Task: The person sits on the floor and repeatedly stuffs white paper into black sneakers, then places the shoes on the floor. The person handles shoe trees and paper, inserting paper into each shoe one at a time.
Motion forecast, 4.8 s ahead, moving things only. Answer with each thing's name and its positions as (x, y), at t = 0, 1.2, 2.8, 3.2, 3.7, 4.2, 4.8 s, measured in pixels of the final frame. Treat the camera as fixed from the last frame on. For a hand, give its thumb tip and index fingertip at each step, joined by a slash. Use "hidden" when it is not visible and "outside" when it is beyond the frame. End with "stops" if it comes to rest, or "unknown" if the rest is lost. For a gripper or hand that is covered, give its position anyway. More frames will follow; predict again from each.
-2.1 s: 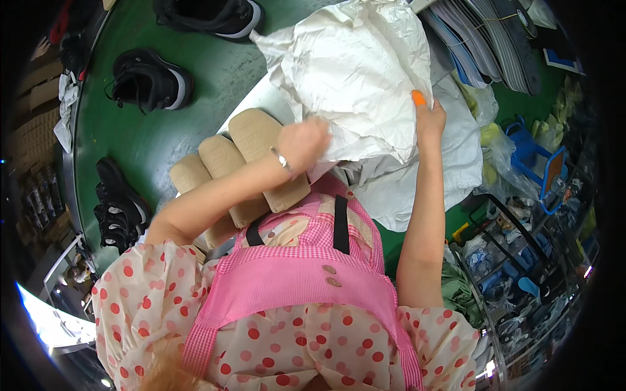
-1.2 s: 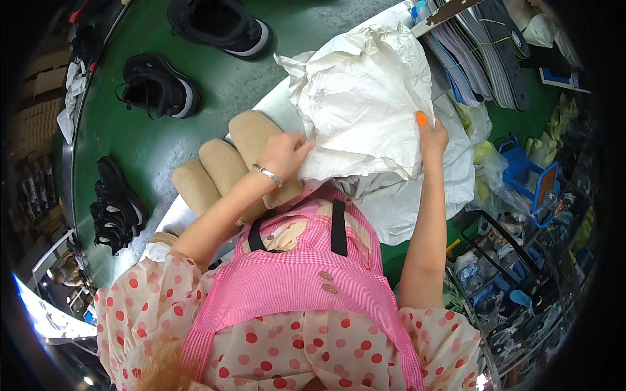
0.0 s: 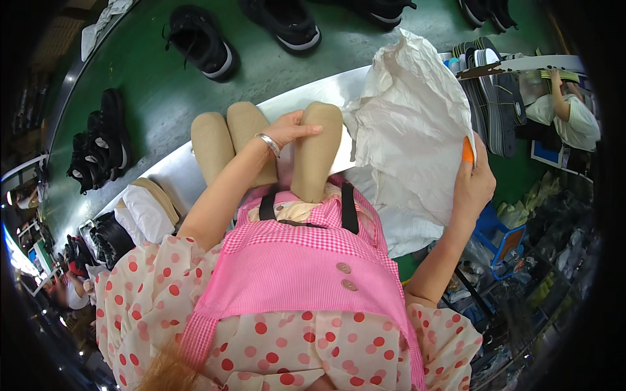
white paper sheet: (416, 127) (345, 141) (258, 149) (253, 152) (273, 78) (262, 80) (298, 88)
tan cardboard shoe form: (317, 149) (272, 95) hidden hidden hidden hidden hidden
left hand: (319, 126)/(317, 119) (340, 94)/(345, 72) (223, 143)/(231, 115) (194, 140)/(215, 115) (215, 100)/(234, 92) (232, 94)/(242, 80) (199, 81)/(173, 74)
right hand: (471, 153)/(476, 135) (344, 101)/(364, 53) (297, 138)/(298, 94) (280, 179)/(278, 136) (270, 115)/(327, 54) (268, 125)/(296, 69) (313, 107)/(312, 87)

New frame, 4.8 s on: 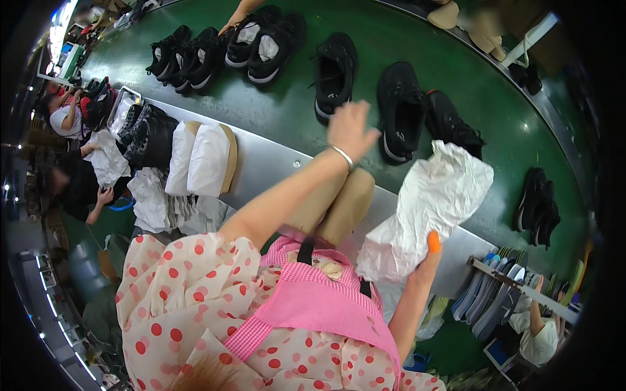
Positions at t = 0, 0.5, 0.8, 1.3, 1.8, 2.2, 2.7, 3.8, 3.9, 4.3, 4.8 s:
white paper sheet: (428, 210) (427, 205) (420, 204) (441, 210) (442, 206) (438, 207) (439, 226) (408, 209) (409, 210) (417, 197) (406, 216)
black sneaker: (335, 76) (335, 84) (336, 87) stops
black sneaker: (207, 57) (207, 57) (207, 57) (196, 57) (189, 53) (270, 59) (293, 73) (340, 94) stops
left hand: (377, 132)/(369, 107) (332, 125)/(332, 113) (331, 136)/(330, 126) (202, 77)/(191, 54) (204, 62)/(191, 69) (264, 93)/(247, 98) (322, 106)/(307, 97) (363, 112)/(364, 92) (380, 155)/(390, 141) (400, 196)/(410, 190) (400, 221)/(397, 184)
right hand: (433, 232)/(431, 214) (429, 227)/(431, 213) (425, 224)/(431, 210) (448, 234)/(441, 223) (447, 221)/(451, 216) (443, 227)/(447, 217) (437, 252)/(449, 239) (400, 245)/(437, 227) (398, 241)/(444, 227) (380, 235)/(451, 227) (472, 231)/(489, 202)

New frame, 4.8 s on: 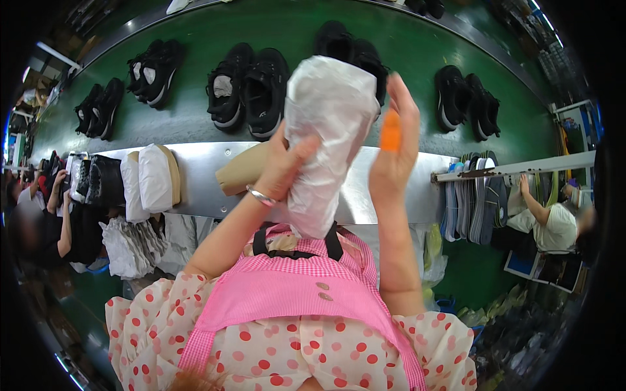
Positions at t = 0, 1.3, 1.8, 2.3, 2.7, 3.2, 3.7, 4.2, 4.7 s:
white paper sheet: (325, 137) (306, 152) (294, 119) (271, 107) (303, 113) (288, 99) (260, 89) (278, 88) (320, 98)
left hand: (315, 138)/(309, 117) (260, 98)/(320, 97) (259, 74)/(278, 66) (225, 63)/(254, 53) (277, 72)/(288, 56) (238, 61)/(263, 53) (210, 73)/(241, 57) (249, 97)/(282, 70) (274, 99)/(301, 78)
right hand: (385, 112)/(393, 84) (349, 132)/(312, 136) (295, 171)/(295, 147) (342, 182)/(341, 128) (310, 169)/(297, 139) (321, 146)/(333, 119) (281, 146)/(294, 123) (352, 130)/(331, 110) (387, 111)/(348, 95)

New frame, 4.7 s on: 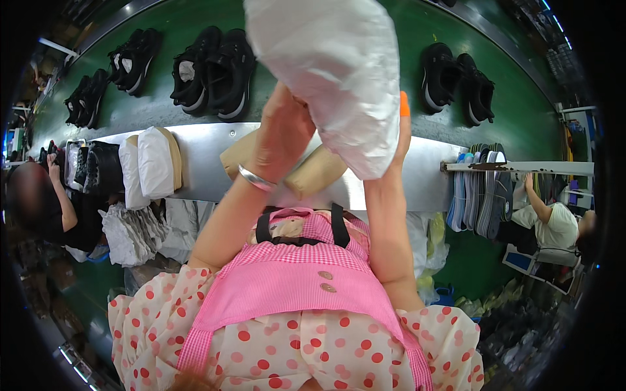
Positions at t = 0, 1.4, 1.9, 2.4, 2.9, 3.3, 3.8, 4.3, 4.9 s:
white paper sheet: (335, 78) (287, 88) (265, 93) (288, 86) (231, 121) (222, 115) (222, 111) (215, 92) (195, 89)
black sneaker: (233, 74) (233, 74) (233, 74) (209, 71) (199, 73) (201, 59) (206, 60) stops
left hand: (286, 78)/(315, 56) (254, 94)/(294, 82) (246, 99)/(280, 96) (205, 84)/(202, 77) (226, 37)/(233, 38) (199, 79)/(214, 62) (214, 54)/(217, 52) (216, 53)/(215, 48) (200, 75)/(204, 53)
right hand: (403, 96)/(362, 77) (342, 111)/(334, 106) (275, 141)/(305, 103) (297, 116)/(318, 108) (240, 142)/(263, 130) (229, 137)/(252, 123) (230, 129)/(258, 110) (219, 104)/(250, 91) (202, 105)/(224, 81)

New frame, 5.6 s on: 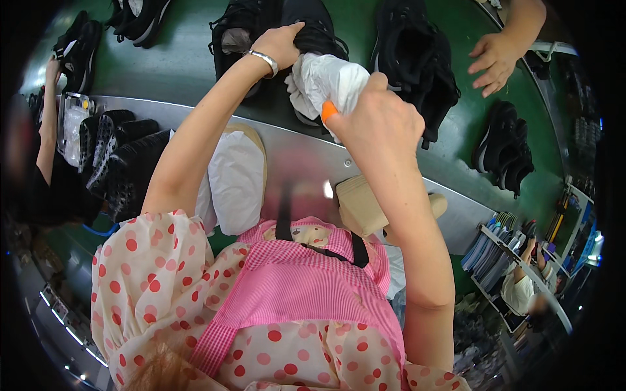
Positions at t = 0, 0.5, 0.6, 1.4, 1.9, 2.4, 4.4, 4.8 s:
white paper sheet: (328, 86) (319, 69) (317, 63) (328, 84) (327, 78) (312, 67) hidden (287, 63)
black sneaker: (315, 47) (305, 49) (305, 48) (331, 64) (322, 63) (314, 52) (284, 41) (279, 45)
left hand: (296, 47)/(303, 23) (295, 46)/(320, 29) (292, 41)/(318, 27) (328, 94)/(325, 39) (322, 77)/(319, 47) (331, 60)/(327, 76) (266, 69)/(288, 56) (273, 61)/(286, 58)
right hand: (337, 109)/(372, 97) (309, 87)/(339, 76) (305, 81)/(334, 70) (332, 106)/(361, 68) (326, 81)/(349, 69) (324, 80)/(342, 69) (284, 75)/(282, 71) (313, 60)/(306, 39)

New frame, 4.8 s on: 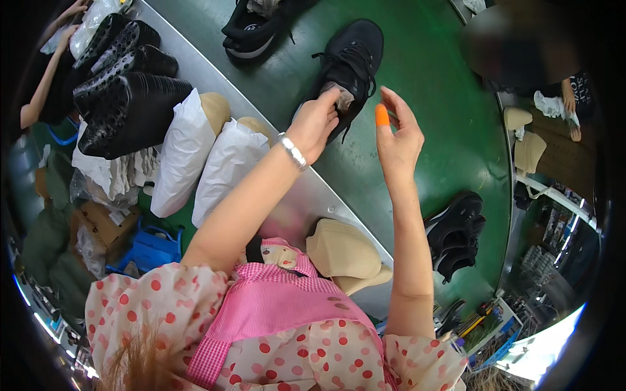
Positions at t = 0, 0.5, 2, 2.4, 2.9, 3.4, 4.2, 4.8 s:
white paper sheet: (339, 96) (324, 87) hidden hidden hidden hidden hidden hidden
tan cardboard shoe form stack: (343, 248) (343, 248) (343, 248) (343, 248) (352, 247) (338, 263) stops
tan cardboard shoe form stack: (364, 281) (364, 281) (364, 281) (364, 281) (357, 266) (310, 298) stops
black sneaker: (345, 76) (336, 74) (293, 25) (293, 25) (293, 25) (293, 25) hidden hidden
stack of white paper sheets: (115, 174) (115, 174) (115, 174) (115, 174) (115, 174) (115, 174) (131, 148) (92, 217)
left hand: (331, 87)/(339, 89) (319, 94)/(309, 47) (413, 113)/(421, 78) (359, 259)/(378, 227) (355, 267)/(348, 231) (242, 261)/(242, 246) (115, 159)/(125, 154) (105, 231)/(110, 222)
right hand: (368, 113)/(375, 91) (331, 95)/(363, 79) (300, 220)/(290, 169) (300, 286)/(305, 267) (353, 264)/(364, 251) (382, 280)/(391, 267) (154, 128)/(160, 123) (124, 237)/(120, 217)

